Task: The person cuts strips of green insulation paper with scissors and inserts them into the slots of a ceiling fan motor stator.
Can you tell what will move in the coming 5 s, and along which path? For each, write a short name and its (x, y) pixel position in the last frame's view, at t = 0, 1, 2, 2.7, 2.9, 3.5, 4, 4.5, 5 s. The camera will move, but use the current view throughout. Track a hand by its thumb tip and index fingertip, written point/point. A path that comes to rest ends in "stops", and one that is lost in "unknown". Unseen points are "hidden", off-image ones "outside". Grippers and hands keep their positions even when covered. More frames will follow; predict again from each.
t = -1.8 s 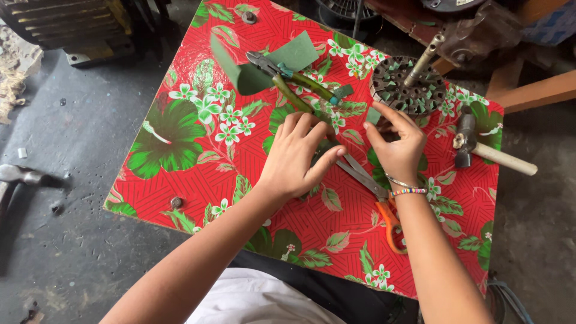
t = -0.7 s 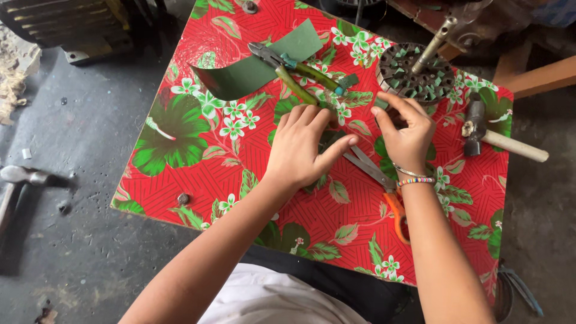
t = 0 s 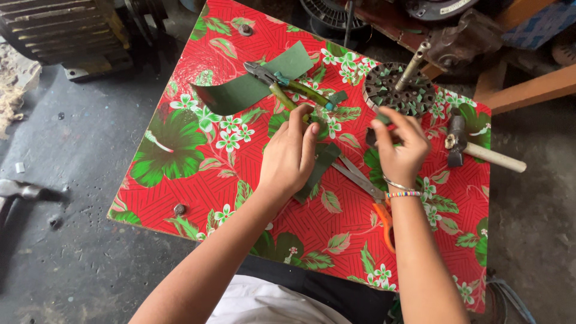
round slotted fan stator with shaft: (399, 90) (399, 90) (412, 95) (405, 95) (404, 95) (405, 98) (403, 99) (405, 94) (407, 95)
small green paper piece: (383, 118) (439, 113) (431, 116) (415, 118) (420, 118) (418, 121) (424, 123) (415, 127) (404, 130)
left hand: (316, 126)/(308, 108) (330, 136)/(311, 112) (421, 111)/(385, 75) (382, 105)/(370, 79) (386, 108)/(371, 79) (388, 111)/(373, 83) (385, 109)/(370, 81) (385, 108)/(373, 78) (379, 107)/(357, 68)
right hand: (379, 124)/(387, 111) (433, 119)/(445, 104) (424, 118)/(437, 106) (406, 127)/(418, 110) (413, 127)/(425, 109) (411, 129)/(424, 114) (416, 127)/(428, 117) (412, 131)/(419, 122) (407, 129)/(411, 123)

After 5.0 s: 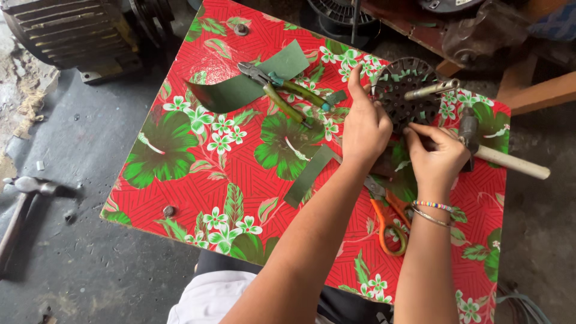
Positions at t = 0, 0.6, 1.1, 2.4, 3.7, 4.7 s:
left hand: (377, 106)/(353, 65) (381, 104)/(353, 66) (384, 103)/(355, 66) (383, 106)/(365, 68) (388, 106)/(367, 69) (367, 104)/(375, 61)

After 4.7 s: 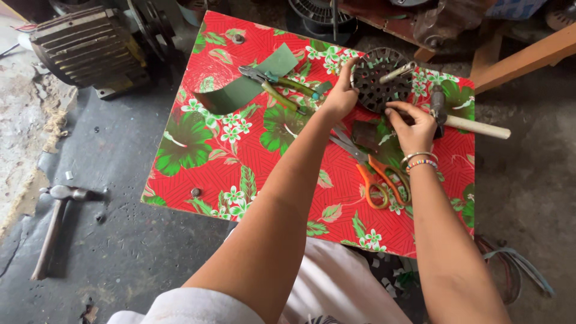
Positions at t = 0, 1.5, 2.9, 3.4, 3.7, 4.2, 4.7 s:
left hand: (355, 92)/(359, 55) (361, 91)/(359, 61) (358, 94)/(358, 66) stops

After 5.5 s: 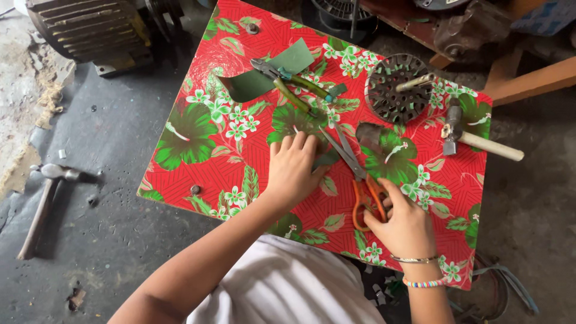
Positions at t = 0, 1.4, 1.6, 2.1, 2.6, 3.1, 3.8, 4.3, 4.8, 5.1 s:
orange-handled scissors: (360, 175) (371, 171) (372, 181) (366, 168) (357, 171) (357, 173) (356, 172) (354, 171) (351, 169) (343, 161)
narrow green paper strip: (326, 159) (336, 135) (346, 131) (350, 133) (343, 136) (340, 137) (340, 142) (338, 144) (330, 156) (303, 149)
left hand: (327, 169)/(319, 146) (337, 129)/(353, 152) (345, 131)/(358, 158) (348, 134)/(354, 161) (346, 140)/(345, 165) (347, 139)/(342, 163) (349, 145)/(341, 171) (346, 146)/(337, 170) (336, 163)/(336, 176) (298, 160)/(304, 128)
right hand: (366, 214)/(381, 180) (366, 220)/(379, 169) (369, 226)/(375, 177) (366, 212)/(374, 168) (360, 214)/(364, 179) (359, 211)/(364, 183) (356, 207)/(359, 183) (354, 206)/(357, 179) (354, 202)/(362, 175) (360, 175)/(367, 158)

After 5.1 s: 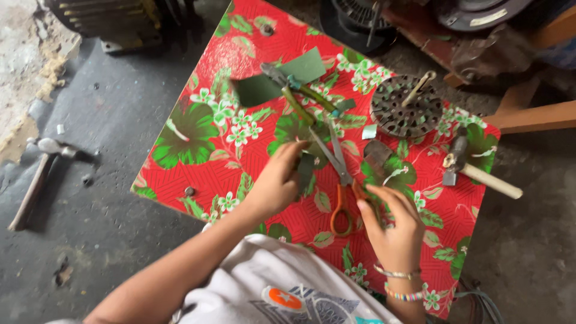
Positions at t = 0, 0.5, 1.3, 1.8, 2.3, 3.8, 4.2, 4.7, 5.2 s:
small green paper piece: (369, 132) (361, 132) (357, 129) (354, 129) (354, 127) (353, 143) (354, 145) (351, 144) (357, 148)
left hand: (299, 178)/(309, 144) (292, 151)/(306, 138) (387, 117)/(405, 78) (388, 115)/(405, 75) (388, 114)/(403, 76) (388, 117)/(403, 79) (388, 117)/(404, 81) stops
right hand: (361, 203)/(371, 187) (356, 139)/(373, 136) (352, 139)/(363, 136) (351, 137)/(363, 127) (349, 135)/(361, 124) (350, 149)/(360, 141) (350, 151)/(360, 145) (351, 152)/(360, 137) (356, 153)/(354, 136)

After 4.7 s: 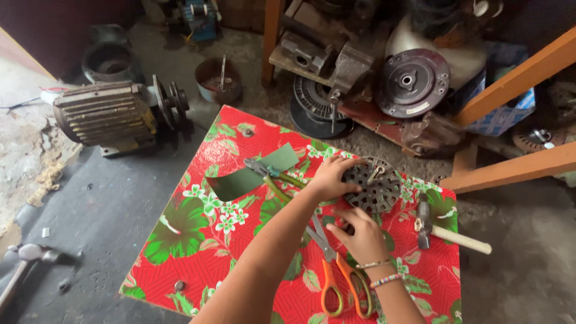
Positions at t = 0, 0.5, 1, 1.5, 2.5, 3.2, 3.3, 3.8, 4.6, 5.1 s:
round slotted fan stator with shaft: (371, 184) (371, 184) (372, 185) (372, 181) (372, 180) (371, 178) (371, 178) (369, 171) stops
small green paper piece: (328, 221) (334, 224) (337, 223) (354, 218) (385, 209) (387, 202) (384, 202) (387, 189) (381, 191) (377, 188)
left hand: (358, 193)/(365, 162) (358, 193)/(364, 162) (359, 194)/(366, 162) (359, 182)/(354, 140) (358, 176)/(352, 159) (357, 174)/(351, 158) (357, 175)/(353, 157) (360, 165)/(353, 142) (376, 204)/(386, 187) (373, 198)/(381, 184)
right hand: (331, 227)/(337, 213) (335, 228)/(332, 212) (338, 232)/(338, 218) (368, 218)/(374, 215) (384, 213)/(385, 202) (390, 196)/(390, 189) (387, 197)/(387, 191) (384, 195)/(386, 188) (387, 194)/(390, 181) (388, 194)/(390, 183)

